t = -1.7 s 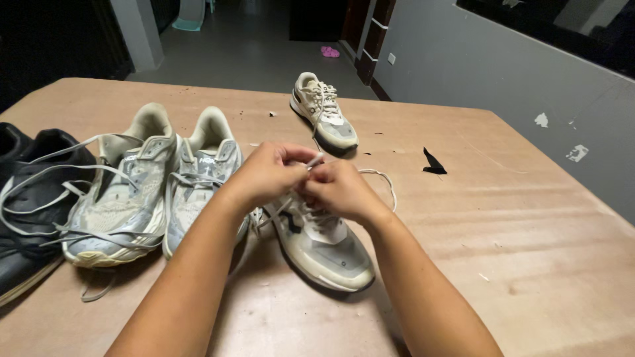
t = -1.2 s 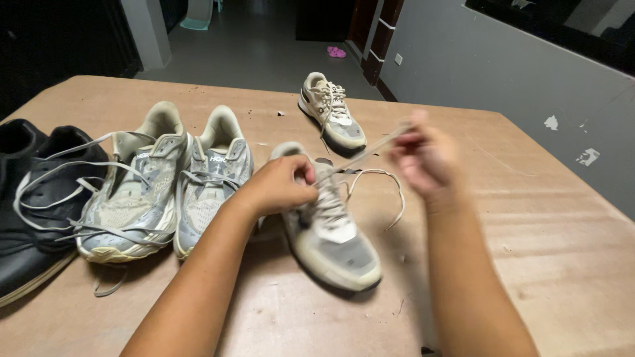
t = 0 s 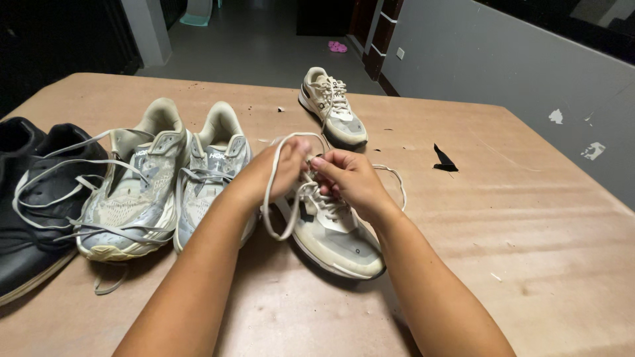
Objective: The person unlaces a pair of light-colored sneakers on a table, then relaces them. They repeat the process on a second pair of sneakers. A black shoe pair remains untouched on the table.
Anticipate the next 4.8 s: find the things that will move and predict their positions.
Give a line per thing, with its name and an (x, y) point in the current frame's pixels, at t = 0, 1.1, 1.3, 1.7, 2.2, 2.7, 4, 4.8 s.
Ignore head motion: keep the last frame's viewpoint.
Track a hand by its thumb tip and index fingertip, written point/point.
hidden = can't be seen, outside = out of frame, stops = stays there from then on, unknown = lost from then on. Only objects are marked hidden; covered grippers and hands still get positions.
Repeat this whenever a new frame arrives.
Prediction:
cream and gray sneaker: (327, 220) (310, 227) (307, 224) (307, 219) (313, 218) (317, 225) (299, 216) (298, 217)
off-white shoelace: (313, 185) (310, 192) (309, 194) (303, 198) (321, 200) (327, 200) (313, 187) (305, 188)
left hand: (310, 143)/(308, 150) (302, 206)/(308, 191) (282, 163)/(281, 168) (263, 134)/(253, 111) (320, 204)/(321, 177) (325, 206)/(332, 189) (259, 131)/(261, 128) (215, 112)/(213, 109)

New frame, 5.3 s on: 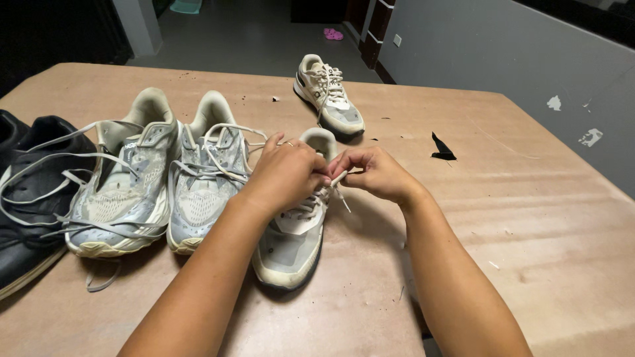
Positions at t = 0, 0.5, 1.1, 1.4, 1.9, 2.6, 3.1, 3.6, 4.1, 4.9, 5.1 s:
cream and gray sneaker: (296, 220) (295, 211) (293, 214) (289, 215) (291, 212) (287, 207) (288, 216) (286, 211) (287, 211) (285, 214) (282, 213)
off-white shoelace: (319, 193) (302, 188) (300, 187) (302, 190) (312, 187) (312, 181) (293, 202) (279, 194) (268, 188) (288, 198) (287, 199)
left hand: (325, 181)/(323, 177) (242, 115)/(245, 111) (371, 39)/(377, 14) (293, 175)/(307, 153) (286, 175)/(289, 155) (281, 183)/(275, 178) (273, 171)/(271, 157) (234, 152)/(242, 152) (17, 13)/(44, 37) (270, 199)/(278, 177) (273, 198)/(274, 186)
right hand: (342, 182)/(337, 179) (346, 182)/(341, 181) (315, 191)/(314, 187) (320, 177)/(317, 176) (388, 147)/(398, 160) (390, 160)/(401, 163) (289, 198)/(295, 149) (288, 201)/(296, 150) (288, 201)/(295, 152) (296, 186)/(297, 190) (302, 189)/(303, 187)

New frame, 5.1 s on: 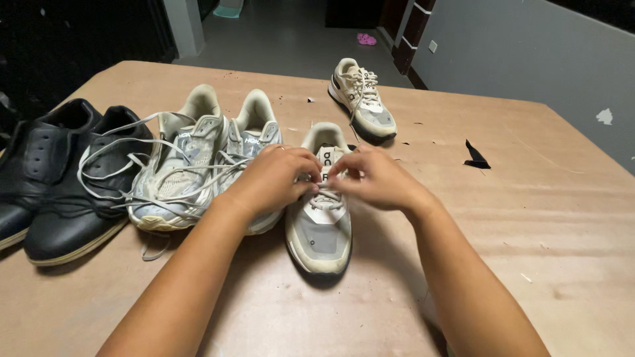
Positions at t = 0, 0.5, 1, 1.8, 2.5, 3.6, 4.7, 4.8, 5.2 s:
cream and gray sneaker: (320, 206) (331, 205) (324, 208) (327, 202) (328, 210) (329, 206) (329, 206) (329, 205) (331, 198)
off-white shoelace: (325, 194) (339, 190) (338, 181) (358, 173) (355, 182) (350, 187) (361, 190) (360, 188) (335, 182)
left hand: (314, 192)/(315, 181) (332, 161)/(331, 158) (417, 89)/(417, 85) (333, 162)/(329, 164) (377, 155)/(395, 151) (337, 178)/(333, 160) (344, 185)/(342, 176) (338, 183)/(338, 180) (186, 162)/(194, 153)
right hand: (340, 186)/(341, 184) (361, 159)/(357, 166) (333, 144)/(384, 86) (489, 98)/(466, 104) (423, 133)/(413, 118) (356, 162)/(348, 162) (355, 169)/(349, 163) stops

